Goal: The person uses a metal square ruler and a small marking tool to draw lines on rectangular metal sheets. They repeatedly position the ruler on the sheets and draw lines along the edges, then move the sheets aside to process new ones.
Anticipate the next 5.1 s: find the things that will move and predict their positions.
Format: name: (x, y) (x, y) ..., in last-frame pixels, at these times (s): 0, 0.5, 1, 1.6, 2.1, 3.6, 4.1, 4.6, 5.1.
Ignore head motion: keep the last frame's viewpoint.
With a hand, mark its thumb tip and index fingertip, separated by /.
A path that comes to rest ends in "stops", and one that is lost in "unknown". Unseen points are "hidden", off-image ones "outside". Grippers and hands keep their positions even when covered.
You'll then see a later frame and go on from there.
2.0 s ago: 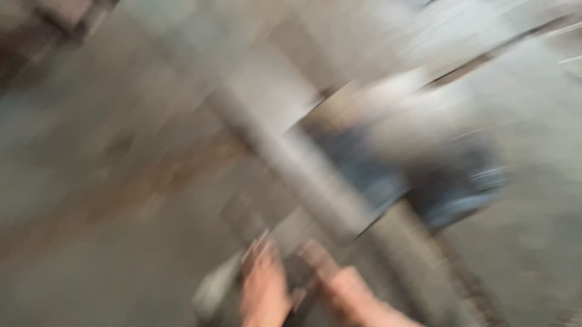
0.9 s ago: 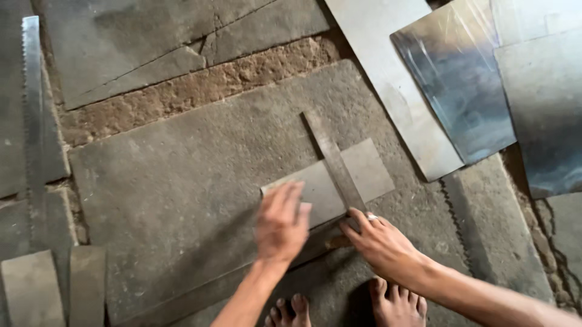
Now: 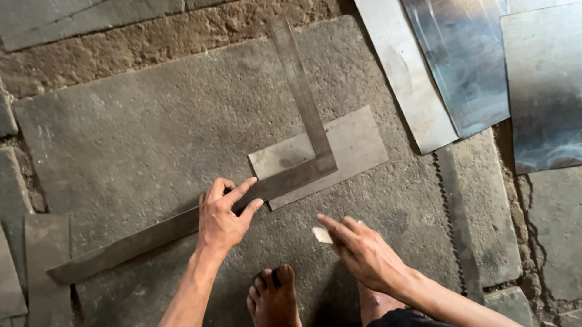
L-shaped metal square ruler: (255, 193) (258, 192) (262, 190) (261, 191) (261, 189) (247, 154) stops
small flat marking tool: (327, 237) (330, 209) (324, 204) (314, 193) (340, 243) (343, 220) (306, 162) (302, 159) (311, 155)
left hand: (261, 204)/(253, 180) (261, 203)/(253, 181) (261, 204)/(261, 172) (260, 202)/(266, 173) (262, 201)/(267, 170) (260, 167)/(246, 143) stops
right hand: (336, 243)/(323, 214) (331, 221)/(331, 190) (322, 209)/(321, 192) (314, 200)/(313, 185) (330, 258)/(329, 248) (332, 228)/(332, 215) (301, 167)/(301, 153) (299, 162)/(304, 151) (307, 162)/(309, 147)

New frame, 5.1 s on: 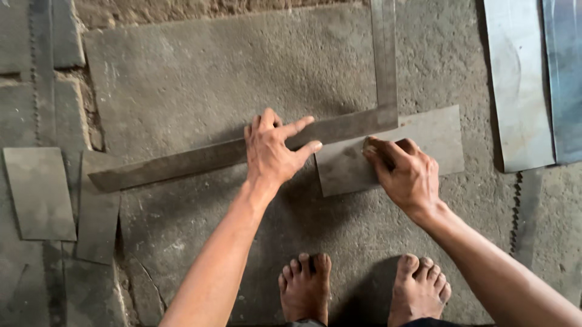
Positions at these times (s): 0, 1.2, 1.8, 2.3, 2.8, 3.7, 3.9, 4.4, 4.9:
L-shaped metal square ruler: (305, 135) (278, 230) (282, 229) (279, 228) (282, 224) (271, 231) (272, 230) (269, 236) (281, 229)
small flat marking tool: (375, 149) (342, 228) (341, 228) (340, 225) (341, 223) (380, 152) (364, 142) (366, 203) (339, 223)
left hand: (319, 148)/(310, 119) (265, 243)/(246, 217) (269, 241)/(247, 222) (268, 239)/(251, 219) (267, 237)/(249, 216) (352, 198)/(344, 137) (355, 205)/(343, 143) (347, 210)/(334, 165) (260, 241)/(241, 223)
right hand: (369, 156)/(373, 140) (340, 236)/(334, 206) (353, 237)/(341, 206) (354, 234)/(341, 204) (352, 232)/(342, 203) (382, 169)/(387, 136) (372, 159)/(368, 119) (376, 225)/(364, 194) (352, 237)/(347, 206)

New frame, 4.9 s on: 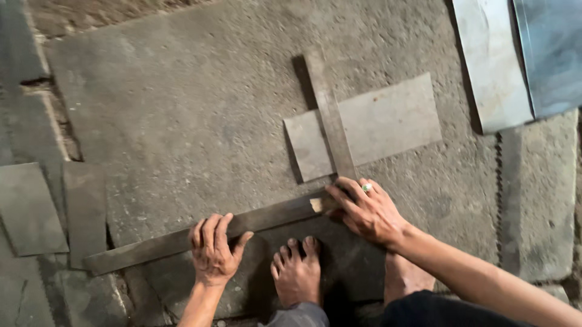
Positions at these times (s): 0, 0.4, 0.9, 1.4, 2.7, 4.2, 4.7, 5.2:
L-shaped metal square ruler: (268, 217) (273, 216) (269, 214) (263, 218) (282, 168) (286, 126) (265, 122) (265, 120)
small flat marking tool: (326, 204) (325, 203) (335, 195) (348, 119) (391, 155) stops
light gray rectangular metal sheet with spots: (364, 127) (364, 127) (364, 127) (364, 127) (381, 111) stops
left hand: (250, 231)/(228, 215) (251, 231)/(229, 215) (259, 233)/(233, 208) (343, 187)/(327, 135) (287, 181)/(282, 151) (298, 137)/(292, 111) (278, 131)/(270, 104) (279, 129)/(270, 102)
right hand: (339, 217)/(331, 187) (344, 217)/(331, 186) (347, 210)/(341, 172) (359, 139)/(356, 97) (390, 167)/(400, 139) stops

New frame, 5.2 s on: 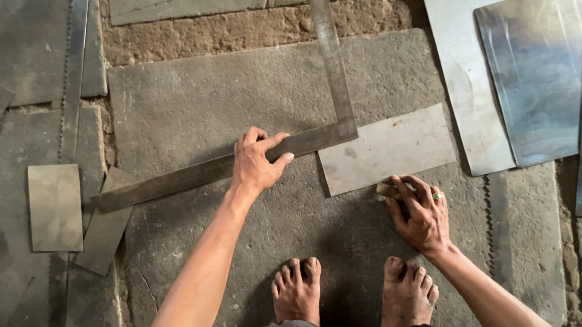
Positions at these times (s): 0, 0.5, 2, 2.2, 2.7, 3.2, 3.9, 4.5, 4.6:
L-shaped metal square ruler: (280, 149) (291, 226) (285, 231) (283, 230) (283, 229) (269, 233) (277, 234) (281, 225) (278, 199)
small flat marking tool: (389, 192) (336, 226) (336, 224) (336, 223) (336, 222) (381, 163) (373, 200) (389, 200) (402, 201)
left hand: (291, 158)/(286, 134) (298, 246)/(287, 218) (264, 247)/(244, 229) (264, 246)/(245, 228) (265, 245)/(246, 226) (329, 191)/(329, 154) (356, 206)/(337, 140) (281, 233)/(275, 210) (281, 213)/(273, 191)
right hand: (391, 201)/(395, 178) (340, 241)/(336, 206) (347, 233)/(339, 202) (348, 233)/(340, 203) (350, 231)/(340, 201) (384, 177)/(375, 163) (382, 224)/(371, 178) (390, 200)/(379, 196) (401, 195)/(393, 190)

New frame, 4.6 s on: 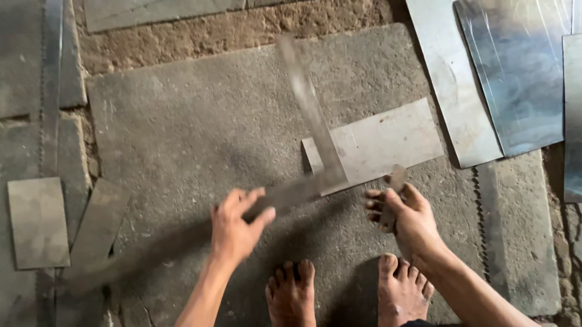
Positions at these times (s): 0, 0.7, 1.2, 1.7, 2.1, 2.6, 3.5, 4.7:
L-shaped metal square ruler: (268, 201) (272, 190) (276, 189) (277, 190) (279, 189) (256, 154) (263, 156) (267, 199)
small flat marking tool: (393, 196) (402, 207) (341, 207) (332, 195) (350, 233) (367, 247) (340, 192) (321, 195)
left hand: (272, 215)/(263, 193) (277, 200)/(270, 178) (277, 200)/(271, 179) (278, 201)/(272, 180) (276, 200)/(270, 179) (264, 163)/(253, 141) (270, 168)/(260, 146) (281, 212)/(270, 184)
right hand: (391, 191)/(383, 186) (396, 206)/(388, 190) (336, 211)/(340, 190) (333, 203)/(333, 188) (331, 246)/(337, 236) (352, 258)/(355, 245) (331, 201)/(334, 190) (319, 224)/(323, 188)

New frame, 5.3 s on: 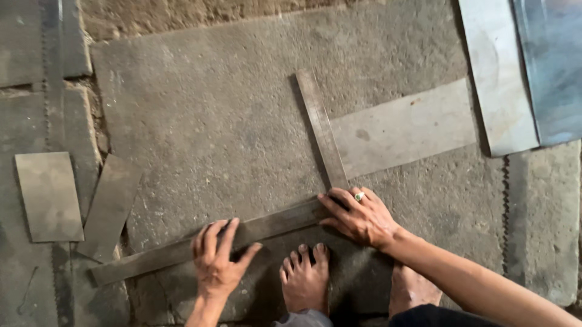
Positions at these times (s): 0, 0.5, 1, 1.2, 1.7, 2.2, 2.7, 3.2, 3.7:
L-shaped metal square ruler: (268, 226) (269, 226) (269, 224) (265, 218) (312, 97) (257, 224) (262, 235) (257, 226) (275, 224)
small flat marking tool: (327, 213) (328, 214) (329, 214) (332, 202) (339, 173) (347, 142) (350, 179) (340, 142) (389, 130)
left hand: (259, 243)/(237, 221) (250, 243)/(229, 225) (251, 238)/(230, 219) (250, 218)/(229, 200) (323, 117)/(316, 86) (326, 181)/(316, 119) (337, 194)/(316, 124) (329, 188)/(314, 121) (358, 197)/(305, 128)

